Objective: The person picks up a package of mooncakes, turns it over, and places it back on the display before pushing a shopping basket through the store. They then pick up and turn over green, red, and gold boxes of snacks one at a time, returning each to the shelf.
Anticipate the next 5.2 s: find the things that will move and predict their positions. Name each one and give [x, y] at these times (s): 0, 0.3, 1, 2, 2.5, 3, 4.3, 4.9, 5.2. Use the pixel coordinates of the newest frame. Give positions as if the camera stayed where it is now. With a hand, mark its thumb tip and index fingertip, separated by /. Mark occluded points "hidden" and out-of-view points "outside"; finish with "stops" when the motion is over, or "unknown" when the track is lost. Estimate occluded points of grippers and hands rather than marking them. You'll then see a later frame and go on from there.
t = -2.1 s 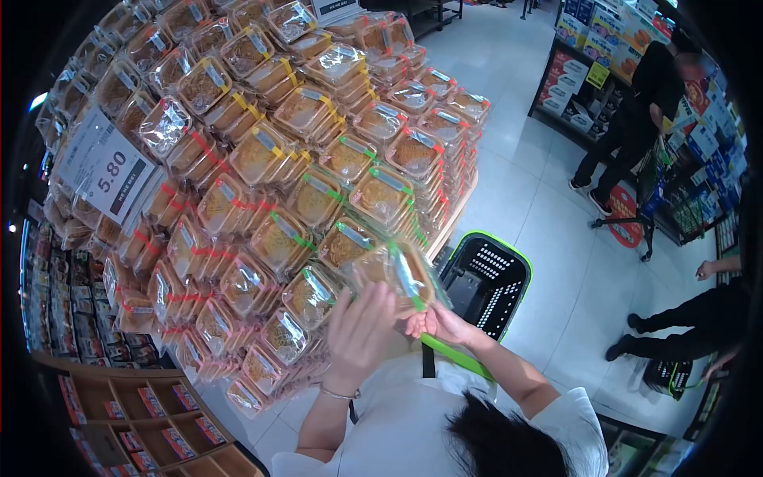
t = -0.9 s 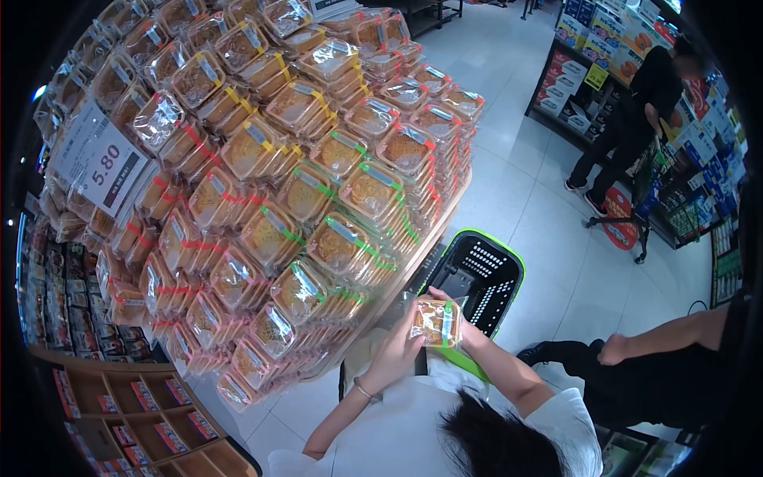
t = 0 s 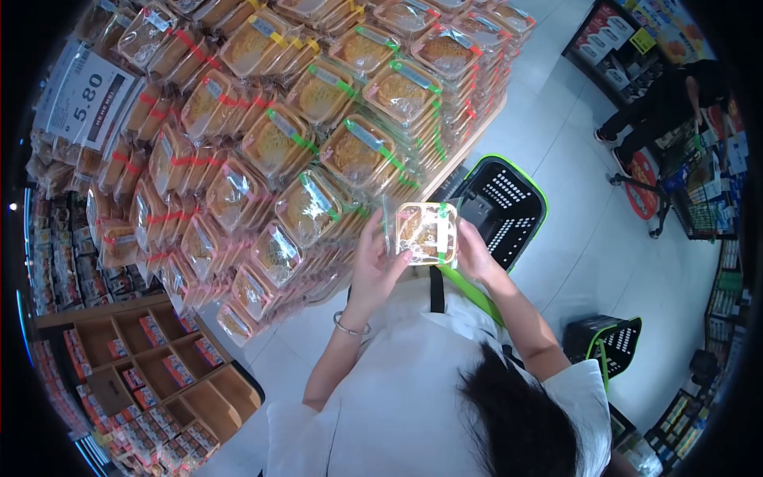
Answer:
mooncake package with green stripe: [426, 234] [424, 235] [428, 234] [414, 220] [359, 142] stops
left hand: [410, 253]/[380, 210] [408, 254]/[381, 213] [413, 263]/[382, 218] [413, 255]/[406, 191] [372, 171]/[339, 118] [375, 166]/[343, 123] [480, 286]/[495, 250] [483, 258]/[486, 211] [456, 244]/[461, 204]
right hand: [461, 218]/[433, 216] [455, 224]/[432, 215] [451, 224]/[433, 219] [456, 215]/[417, 232] [450, 220]/[414, 241] [444, 222]/[412, 241] [442, 236]/[417, 233] [479, 205]/[441, 201] [479, 203]/[437, 200]

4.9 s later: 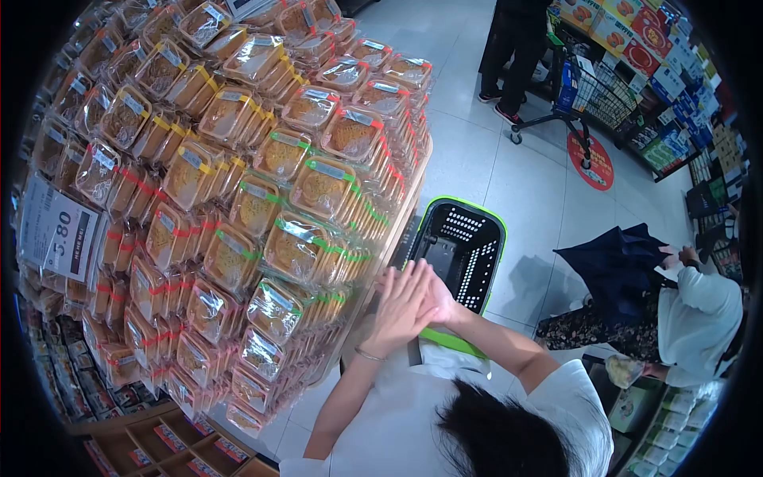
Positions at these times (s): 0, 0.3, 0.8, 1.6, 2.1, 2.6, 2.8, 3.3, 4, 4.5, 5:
black shopping basket with green handle: [454, 260] [454, 260] [454, 260] [454, 260] [454, 260] [454, 260] [443, 255] [445, 255] [434, 257] [427, 262] [424, 263]
left hand: [437, 309]/[426, 268] [412, 302]/[405, 267] [430, 318]/[423, 283] [406, 310]/[392, 278] [440, 341]/[423, 296] [445, 320]/[425, 283] [450, 304]/[432, 275] [453, 285]/[434, 268] [444, 284]/[425, 272] [425, 302]/[415, 298] [426, 312]/[424, 304]
right hand: [425, 260]/[387, 270] [424, 259]/[384, 269] [420, 262]/[380, 275] [425, 258]/[383, 274] [424, 253]/[391, 261] [466, 279]/[448, 292] [474, 308]/[470, 306] [481, 298]/[484, 292] [475, 292]/[479, 289] [433, 320]/[448, 323] [426, 332]/[424, 329]

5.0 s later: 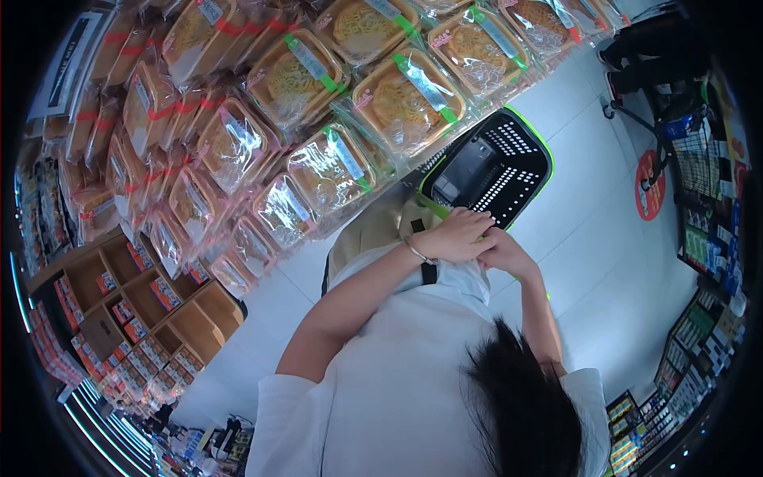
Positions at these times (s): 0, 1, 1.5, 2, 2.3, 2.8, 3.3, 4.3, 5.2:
black shopping basket with green handle: [486, 169] [490, 189] [480, 230] [498, 266] [529, 271] [572, 273] [575, 278] [600, 225] [542, 282]
left hand: [490, 241]/[486, 227] [481, 274]/[482, 266] [469, 310]/[469, 306] [489, 342]/[489, 339] [532, 345]/[531, 341] [588, 348]/[586, 346] [629, 318]/[627, 316] [672, 224]/[667, 223] [629, 257]/[624, 255]
right hand: [474, 257]/[472, 251] [525, 319]/[522, 311] [519, 345]/[519, 339] [539, 348]/[548, 342] [574, 336]/[580, 329] [622, 314]/[624, 307] [651, 274]/[651, 268] [668, 177]/[666, 176] [623, 209]/[618, 207]

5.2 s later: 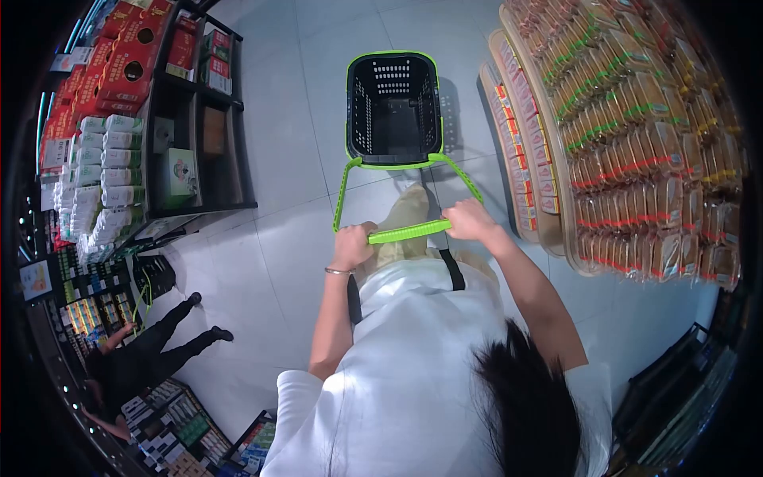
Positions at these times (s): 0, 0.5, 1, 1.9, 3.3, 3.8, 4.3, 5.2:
black shopping basket with green handle: [393, 110] [341, 12] outside outside outside outside outside outside
left hand: [370, 239]/[375, 231] [305, 99]/[311, 96] [311, 8]/[314, 8] outside outside outside outside outside
right hand: [450, 227]/[452, 224] [371, 74]/[376, 74] outside outside outside outside outside outside

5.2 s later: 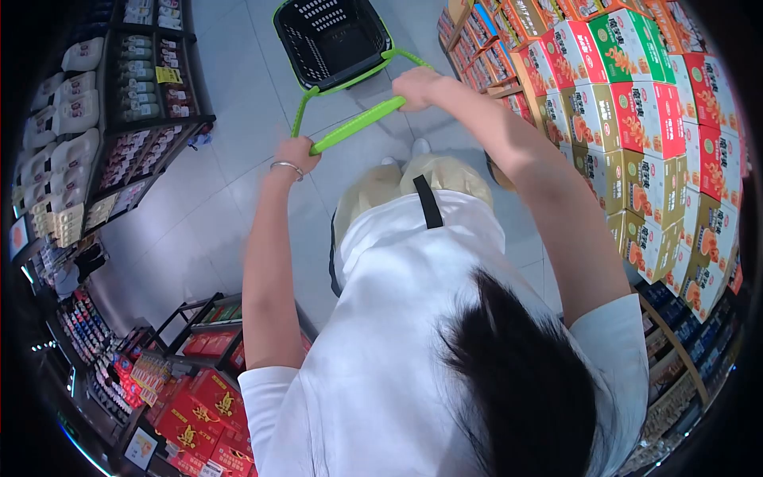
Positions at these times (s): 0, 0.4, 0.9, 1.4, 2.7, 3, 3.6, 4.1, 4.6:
black shopping basket with green handle: [334, 37] [335, 82] [321, 60] [323, 51] [368, 38] [350, 19] outside outside outside
left hand: [318, 154]/[310, 156] [343, 227]/[336, 227] [303, 138]/[298, 137] [335, 159]/[324, 158] [346, 115]/[339, 112] [343, 84]/[337, 82] [309, 26]/[314, 26] outside outside
right hand: [402, 108]/[410, 103] [435, 182]/[442, 176] [386, 99]/[389, 93] [425, 111]/[429, 105] [441, 62]/[441, 58] [430, 40]/[428, 35] outside outside [418, 1]/[422, 1]

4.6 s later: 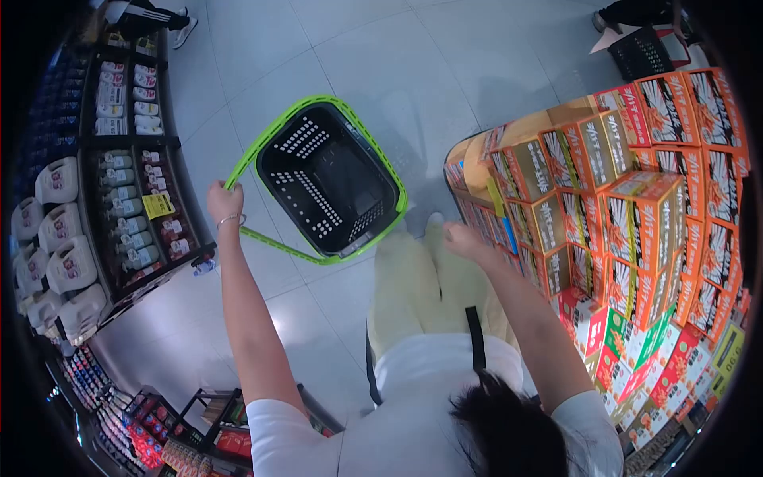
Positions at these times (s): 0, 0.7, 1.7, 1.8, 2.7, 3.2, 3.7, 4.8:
black shopping basket with green handle: [329, 179] [340, 158] [363, 163] [371, 157] [412, 166] stops
left hand: [236, 184]/[225, 184] [249, 182]/[233, 180] [347, 225]/[331, 221] [350, 221]/[330, 208] [450, 265]/[445, 240] [363, 254]/[357, 240] [602, 308]/[604, 302] [662, 332]/[664, 332]
right hand: [443, 241]/[446, 230] [395, 179]/[414, 178] [423, 206]/[442, 207] [427, 207]/[445, 212] [434, 257]/[426, 257] [543, 325]/[525, 315] [598, 363]/[589, 356] [643, 361]/[666, 354]

